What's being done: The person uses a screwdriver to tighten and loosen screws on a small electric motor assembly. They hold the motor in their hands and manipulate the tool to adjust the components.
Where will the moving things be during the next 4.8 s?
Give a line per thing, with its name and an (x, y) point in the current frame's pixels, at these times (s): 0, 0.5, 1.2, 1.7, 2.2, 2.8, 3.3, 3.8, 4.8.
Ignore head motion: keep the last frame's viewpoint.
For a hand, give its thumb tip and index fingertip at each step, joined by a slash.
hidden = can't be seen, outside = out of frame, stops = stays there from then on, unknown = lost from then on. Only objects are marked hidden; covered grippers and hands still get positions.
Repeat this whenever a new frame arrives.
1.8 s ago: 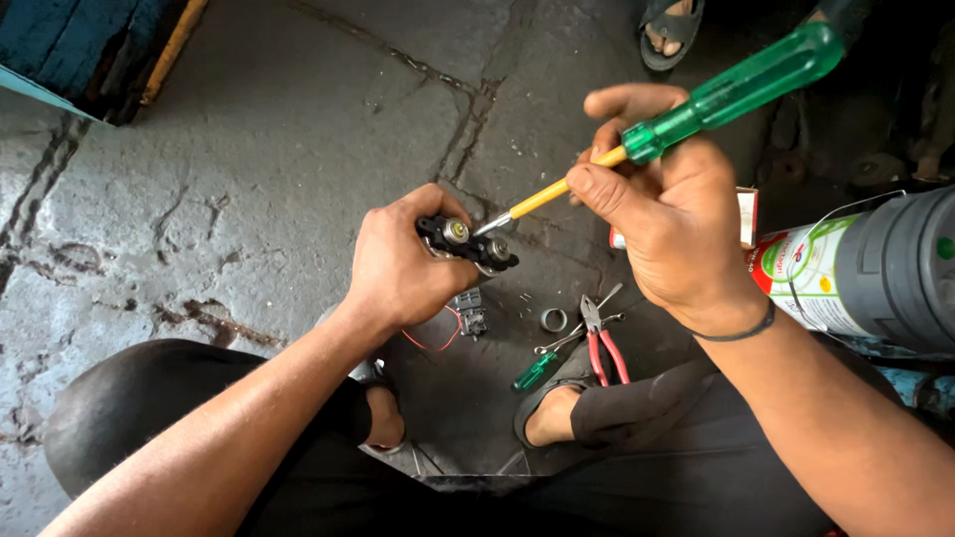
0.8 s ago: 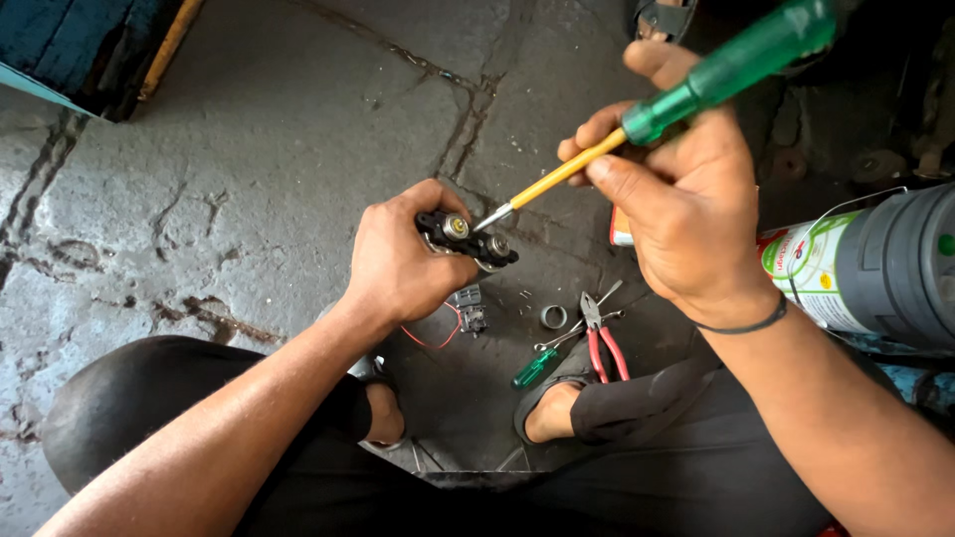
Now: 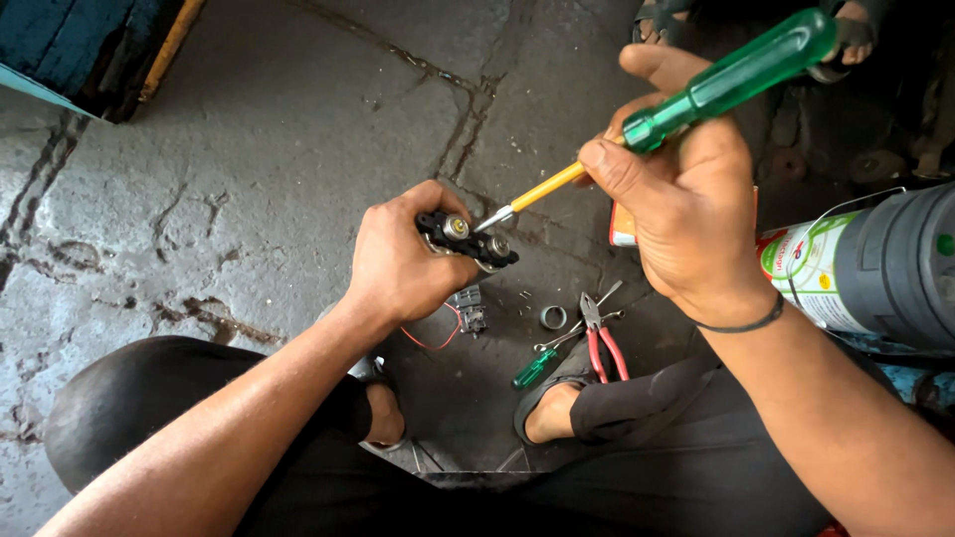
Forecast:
large green-handled screwdriver with yellow shaft: (657, 124) (650, 120) (596, 167) (527, 228) (520, 235) (514, 238) (670, 97) (645, 114) (648, 105)
right hand: (593, 160)/(632, 54) (591, 162)/(631, 54) (550, 197)/(555, 192) (489, 247)/(504, 230) (494, 251)/(507, 239) (498, 252)/(505, 233) (708, 67)/(677, 73) (696, 65)/(650, 86) (622, 104)/(635, 101)

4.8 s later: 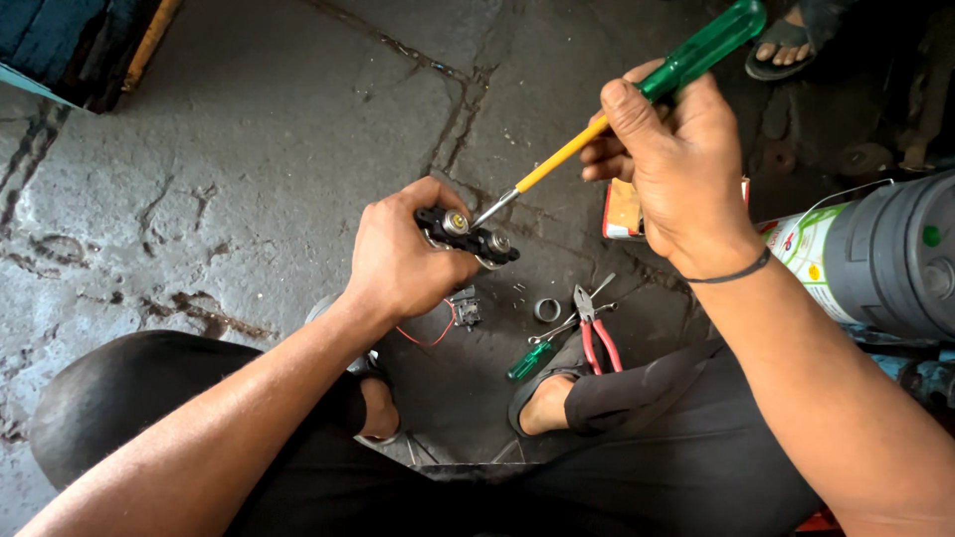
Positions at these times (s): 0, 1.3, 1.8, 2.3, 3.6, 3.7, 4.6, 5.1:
large green-handled screwdriver with yellow shaft: (642, 92) (635, 104) (634, 101) (630, 104) (633, 111) (629, 107) (647, 111) (580, 144)
small black and silver motor assembly: (467, 239) (466, 241) (466, 240) (465, 240) (464, 240) (465, 241) (464, 240) (457, 300)
left hand: (465, 256)/(456, 222) (471, 256)/(455, 227) (474, 256)/(455, 226) (469, 255)/(454, 224) (470, 256)/(454, 227) (469, 256)/(453, 228) (467, 255)/(451, 224) (456, 301)/(446, 270)
right hand: (616, 91)/(628, 88) (576, 159)/(605, 69) (579, 159)/(603, 62) (578, 134)/(602, 51) (600, 144)/(623, 52) (590, 128)/(614, 43) (601, 150)/(587, 106) (546, 165)/(542, 155)

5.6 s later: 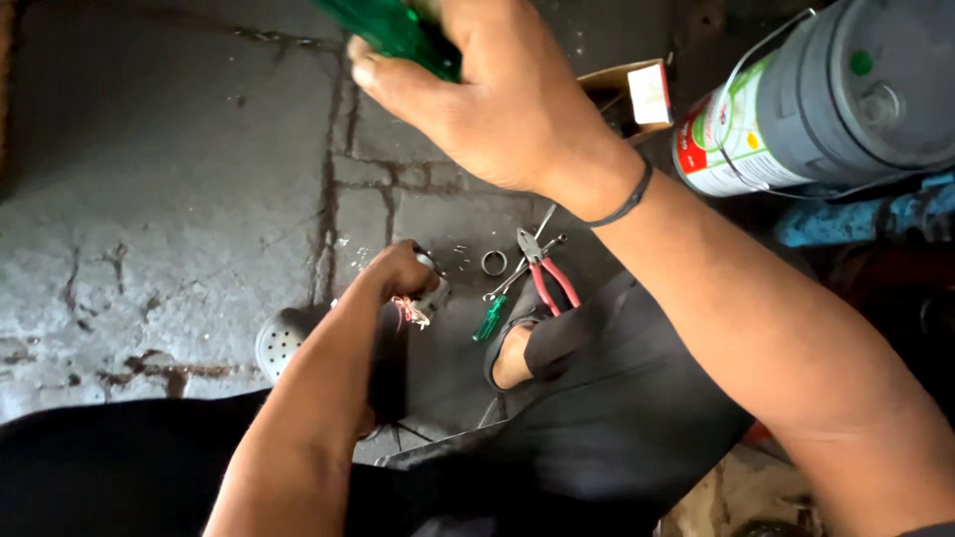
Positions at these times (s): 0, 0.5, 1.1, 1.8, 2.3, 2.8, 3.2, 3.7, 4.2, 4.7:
large green-handled screwdriver with yellow shaft: (421, 45) (402, 32) (392, 145) (373, 195) (370, 206) (365, 220) (404, 35) (441, 12) (426, 36) (399, 68)
small black and silver motor assembly: (430, 288) (427, 288) (404, 273) (335, 246) (322, 247) (315, 258) (330, 248) (307, 230) (321, 240) (327, 251)
left hand: (431, 283)/(420, 264) (425, 293)/(426, 264) (386, 282)/(400, 234) (321, 281)/(305, 189) (320, 272)/(291, 190) (353, 276)/(295, 194) (325, 277)/(323, 218) (311, 261)/(304, 201) (345, 269)/(321, 214) (350, 276)/(325, 229)
right hand: (369, 72)/(377, 50) (371, 65)/(386, 33) (374, 174)/(396, 151) (345, 241)/(343, 227) (338, 244)/(351, 229) (357, 251)/(366, 233) (360, 62)/(374, 76) outside outside outside

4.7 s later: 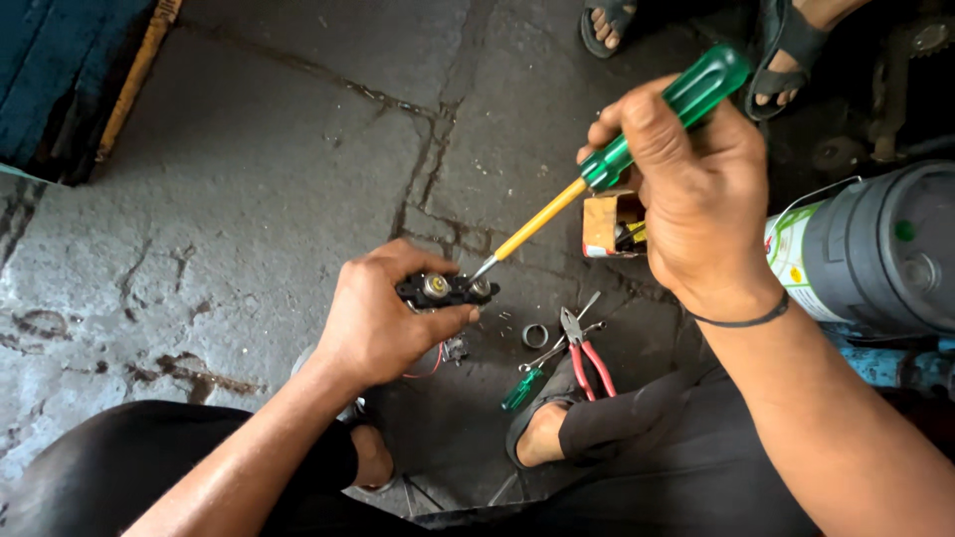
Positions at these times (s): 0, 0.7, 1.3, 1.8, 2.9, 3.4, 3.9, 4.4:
large green-handled screwdriver with yellow shaft: (604, 166) (602, 180) (605, 184) (590, 211) (603, 256) (564, 197) (595, 138) (615, 165)
small black and silver motor assembly: (449, 291) (453, 301) (460, 307) (474, 330) (544, 314) (525, 307) (517, 308) (514, 311)
left hand: (466, 317)/(449, 272) (473, 326)/(459, 285) (483, 328)/(468, 290) (497, 350)/(481, 315) (574, 321)/(553, 287) (553, 313)/(532, 286) (543, 330)/(520, 275) (529, 325)/(523, 275)
right hand: (642, 101)/(626, 122) (738, 28)/(687, 87) (731, 37)/(687, 92) (701, 35)/(696, 126) outside/(587, 26) outside/(581, 54) (712, 9)/(646, 80) (750, 6)/(695, 97)

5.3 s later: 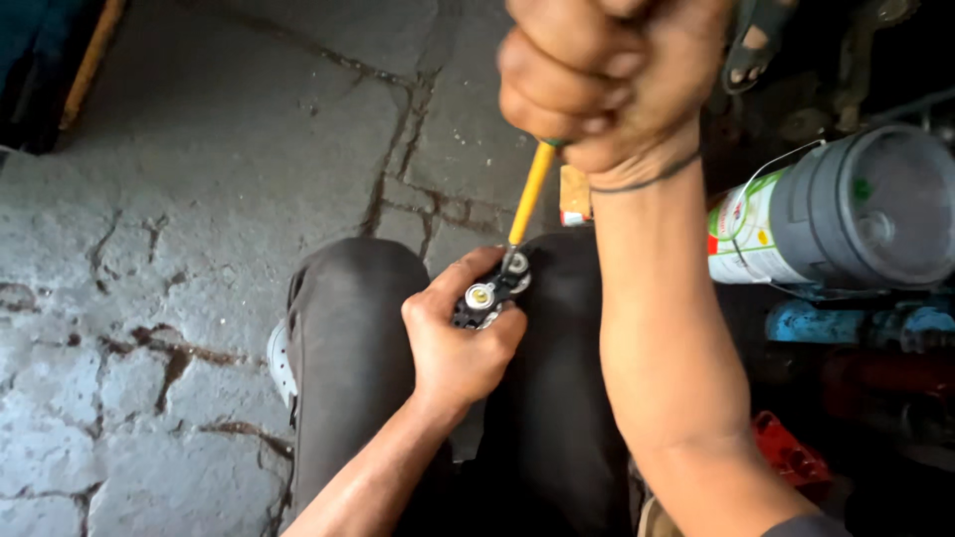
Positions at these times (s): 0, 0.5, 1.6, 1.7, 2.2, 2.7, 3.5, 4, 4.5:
large green-handled screwdriver with yellow shaft: (549, 146) (531, 140) (567, 194) (562, 208) (598, 266) (588, 269) (596, 254) (598, 251) (565, 267)
small black and silver motor assembly: (491, 291) (483, 292) (488, 302) (486, 303) (482, 306) (472, 302) (471, 289) (476, 299) (484, 302)
left hand: (504, 305)/(496, 249) (496, 307)/(487, 250) (516, 343)/(481, 239) (520, 339)/(482, 236) (456, 244)/(491, 243) (436, 230)/(459, 231) (450, 217)/(486, 218) (446, 232)/(490, 233) (449, 222)/(482, 243)
right hand: outside/(643, 39) outside/(586, 33) outside/(632, 110) (720, 0)/(601, 118) (781, 164)/(607, 183) (888, 173)/(674, 141) (930, 164)/(702, 142) (879, 152)/(683, 146) (672, 183)/(596, 150)

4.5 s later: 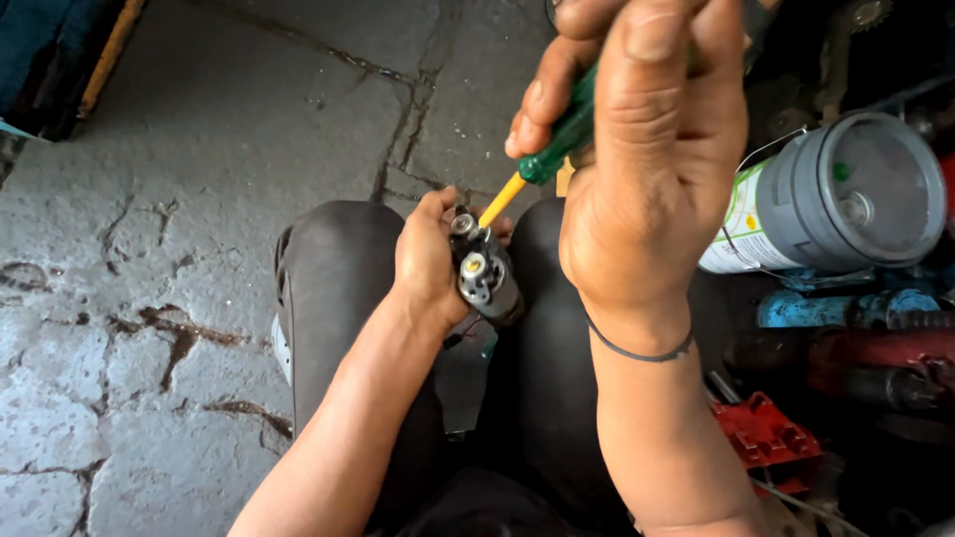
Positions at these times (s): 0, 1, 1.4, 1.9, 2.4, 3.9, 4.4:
large green-handled screwdriver with yellow shaft: (545, 161) (696, 162) (716, 180) (716, 175) (619, 202) (549, 250) (552, 246)
small black and silver motor assembly: (480, 268) (496, 282) (506, 289) (508, 295) (510, 290) (514, 307) (509, 304)
left hand: (450, 192)/(480, 211) (491, 201)/(507, 240) (497, 196)/(514, 255) (508, 203)/(515, 254) (513, 204)/(518, 248) (515, 237)/(514, 257) (510, 240)/(520, 258)
right hand: (630, 63)/(573, 58) (909, 81)/(768, 73) (942, 105)/(787, 122) (935, 95)/(774, 128) (775, 149)/(680, 181) (664, 126)/(611, 224) (696, 124)/(655, 215)

